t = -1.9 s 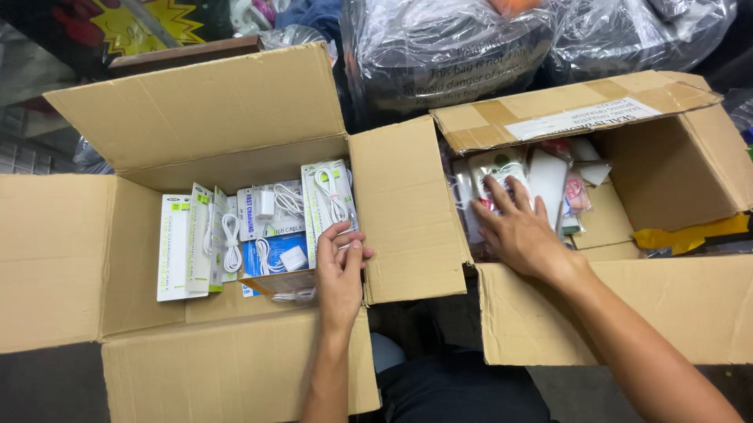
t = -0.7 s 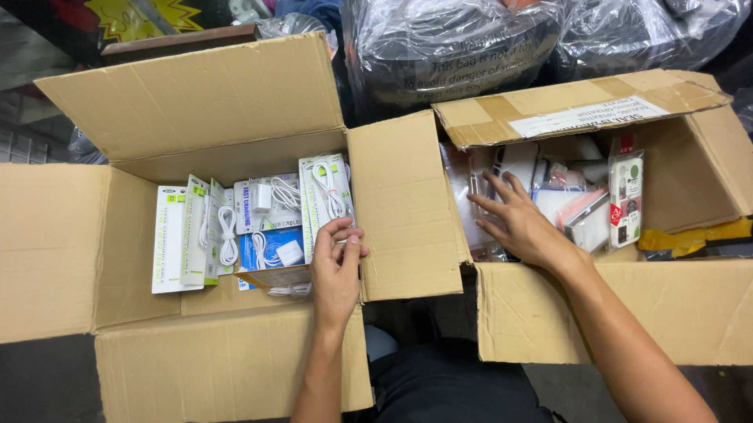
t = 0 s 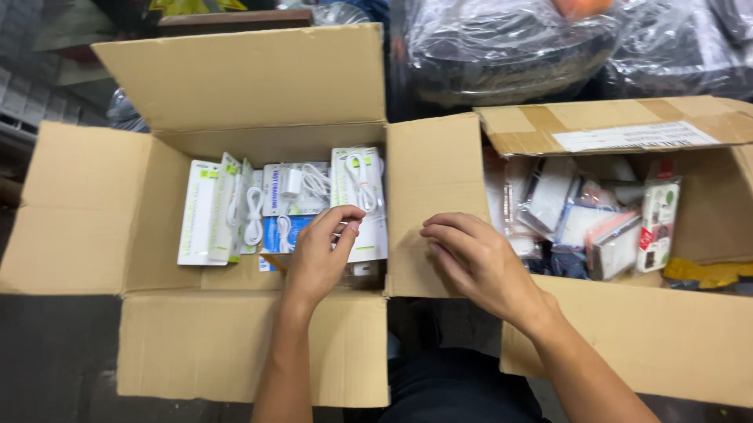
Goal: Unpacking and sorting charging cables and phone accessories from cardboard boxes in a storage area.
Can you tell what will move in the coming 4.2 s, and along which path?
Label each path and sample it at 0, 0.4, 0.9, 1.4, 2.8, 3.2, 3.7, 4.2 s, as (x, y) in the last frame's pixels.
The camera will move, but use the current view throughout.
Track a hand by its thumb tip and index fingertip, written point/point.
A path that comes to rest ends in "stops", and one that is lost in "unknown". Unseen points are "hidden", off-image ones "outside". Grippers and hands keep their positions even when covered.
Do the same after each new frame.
white and green backing card: (358, 202) (358, 202) (347, 201) (340, 208) (336, 226) (347, 222) (366, 201) (404, 189)
coiled white cable with pink band: (361, 183) (361, 183) (365, 195) (369, 193) (356, 230) (354, 232) (357, 217) (360, 211)
left hand: (355, 223)/(359, 212) (340, 226)/(339, 224) (361, 224)/(351, 219) (351, 226)/(348, 220) (340, 246)/(333, 205) (334, 241)/(327, 209) (358, 232)/(345, 196) (357, 220)/(354, 214)
right hand: (433, 248)/(427, 232) (377, 256)/(373, 242) (364, 245)/(358, 219) (352, 250)/(348, 222) (373, 256)/(389, 220) (370, 246)/(374, 224) (374, 233)/(385, 213) (412, 223)/(422, 205)

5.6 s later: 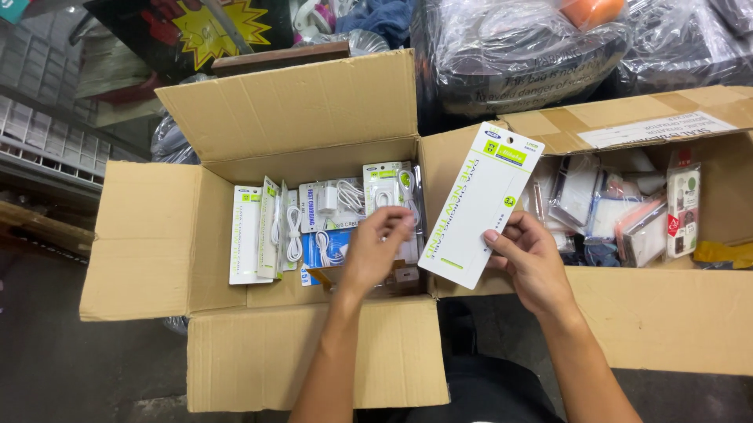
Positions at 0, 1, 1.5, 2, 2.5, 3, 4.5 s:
white and green backing card: (481, 206) (481, 204) (469, 214) (471, 213) (472, 214) (456, 243) (444, 270)
coiled white cable with pink band: (384, 206) (384, 206) (390, 208) (384, 206) (374, 208) (390, 193) (358, 188)
left hand: (411, 224)/(411, 217) (401, 221)/(401, 217) (406, 229)/(382, 219) (392, 224)/(378, 217) (376, 215)/(373, 212) (387, 212)/(383, 184) (369, 207)/(360, 187)
right hand: (491, 233)/(493, 224) (498, 216)/(464, 197) (482, 219)/(459, 203) (485, 217)/(461, 203) (486, 220)/(460, 204) (485, 235)/(431, 231) (474, 249)/(413, 262)

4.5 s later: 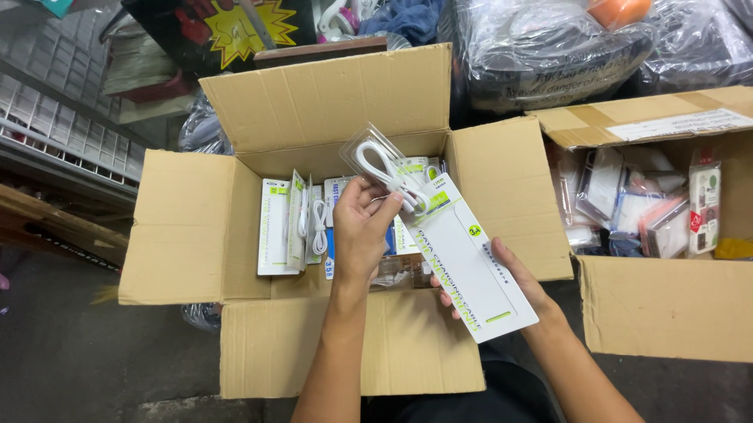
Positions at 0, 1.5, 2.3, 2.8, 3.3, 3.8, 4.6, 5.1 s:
white and green backing card: (468, 258) (519, 249) (538, 239) (533, 215) (525, 185) (531, 192) (620, 191) (606, 198)
coiled white cable with pink band: (391, 175) (462, 192) (488, 185) (517, 192) (525, 193) (533, 194) (637, 195) (615, 203)
left hand: (397, 195)/(389, 177) (471, 208)/(460, 185) (492, 204)/(451, 154) (521, 210)/(482, 157) (536, 209)/(497, 156) (540, 206)/(485, 165) (510, 206)/(498, 188) (463, 223)/(456, 209)
right hand: (500, 237)/(436, 251) (539, 217)/(485, 249) (558, 210)/(501, 241) (552, 184)/(503, 210) (545, 156)/(492, 176) (543, 165)/(507, 181) (666, 187)/(650, 167) (639, 200)/(635, 185)

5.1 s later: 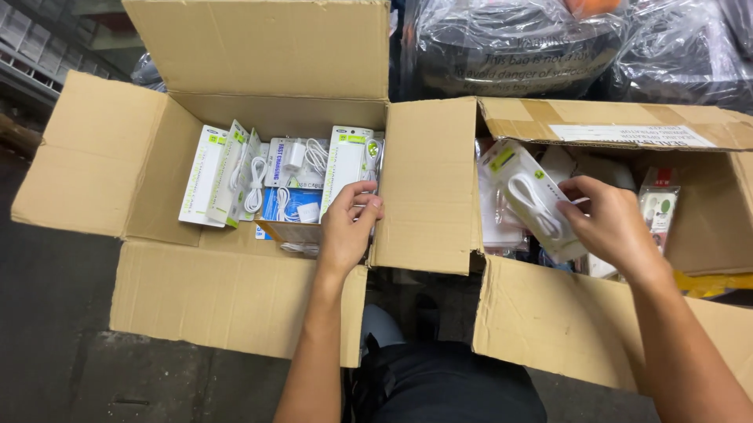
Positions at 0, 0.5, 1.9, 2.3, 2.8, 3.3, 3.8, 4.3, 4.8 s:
white and green backing card: (532, 200) (492, 192) (479, 164) stops
coiled white cable with pink band: (537, 206) (492, 207) hidden hidden hidden hidden hidden hidden hidden
white and green backing card: (345, 170) (345, 170) (345, 170) (345, 170) (349, 176) (333, 154) (429, 180) (465, 213) (488, 224)
white cable in clear blister: (372, 165) (372, 165) (398, 159) (411, 169) (411, 174) (416, 172) (449, 189) (464, 208) (470, 224)
small round green sticker: (373, 148) (373, 148) (401, 128) (414, 142) (415, 147) (420, 143) (456, 155) (458, 173) hidden
left hand: (377, 202)/(374, 186) (338, 197)/(335, 188) (373, 187)/(377, 188) (335, 177)/(317, 164) (346, 192)/(335, 181) (325, 170)/(324, 161) (409, 202)/(398, 179) (450, 189)/(454, 172) (436, 200)/(445, 195)
right hand: (560, 207)/(562, 190) (500, 216)/(511, 189) (412, 175)/(402, 160) (419, 183)/(413, 173) (420, 185)/(414, 177) (425, 188)/(420, 177) (457, 196)/(452, 193) (469, 213)/(472, 208) (478, 225)/(480, 217)

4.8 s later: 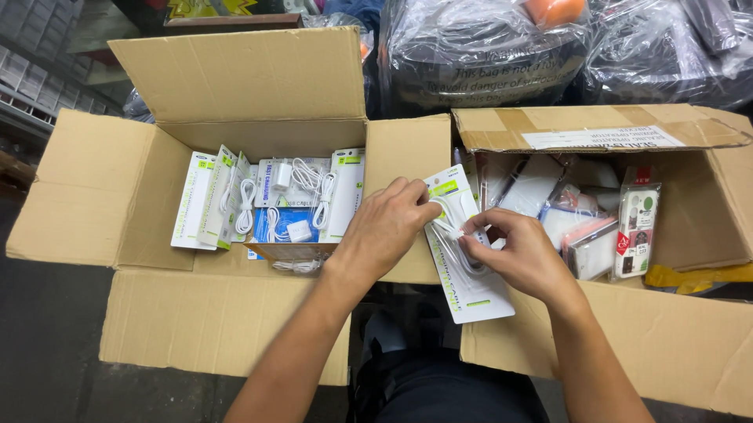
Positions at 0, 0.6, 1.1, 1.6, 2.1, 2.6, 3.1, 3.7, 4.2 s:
white and green backing card: (466, 244) (470, 259) (469, 260) (470, 246) (458, 229) (452, 209) (458, 199) (437, 220) (435, 224)
white cable in clear blister: (459, 239) (465, 247) (465, 249) (469, 236) (473, 221) (457, 210) (449, 206) (455, 238) (442, 241)
left hand: (421, 218)/(430, 213) (429, 237)/(423, 233) (426, 241)/(422, 234) (400, 220)/(394, 216) (401, 214)/(399, 200) (448, 230)/(439, 224) (425, 217)/(433, 210) (444, 262)/(455, 227) (444, 260)/(444, 236)
right hand: (465, 240)/(468, 231) (465, 254)/(465, 242) (467, 255)/(467, 243) (481, 240)/(479, 237) (482, 229)/(478, 221) (463, 223)/(467, 211) (463, 221)/(478, 198) (459, 253)/(465, 206) (457, 249)/(464, 212)

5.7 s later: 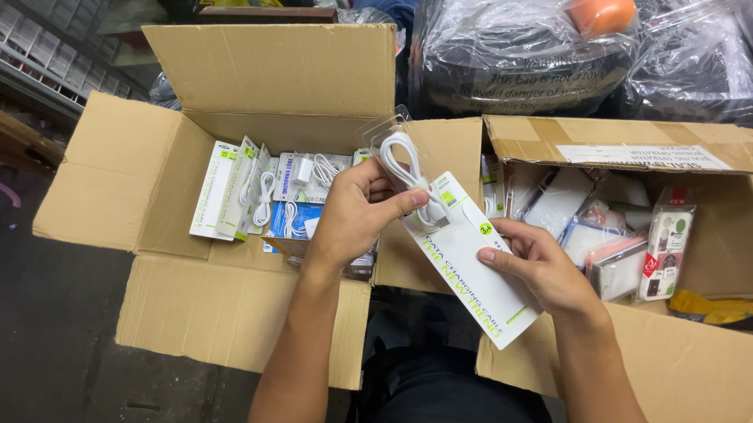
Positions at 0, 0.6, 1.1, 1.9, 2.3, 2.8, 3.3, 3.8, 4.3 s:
white and green backing card: (471, 261) (467, 260) (461, 265) (458, 268) (462, 273) (460, 257) (457, 211) (461, 196) (466, 179)
white cable in clear blister: (409, 177) (399, 179) (418, 190) (421, 211) (420, 215) (437, 221) (457, 211) (469, 214) (467, 201)
left hand: (421, 197)/(417, 178) (414, 188)/(406, 175) (431, 200)/(425, 186) (436, 222)/(404, 169) (434, 226)/(399, 163) (456, 232)/(418, 167) (475, 230)/(444, 156) (484, 231)/(462, 153) (467, 214)/(436, 166)
right hand: (481, 254)/(467, 233) (478, 260)/(467, 235) (473, 260)/(459, 233) (468, 258)/(452, 232) (476, 258)/(457, 240) (479, 227)/(455, 219) (481, 189)/(460, 185) (489, 177)/(471, 172) (474, 200)/(478, 166)

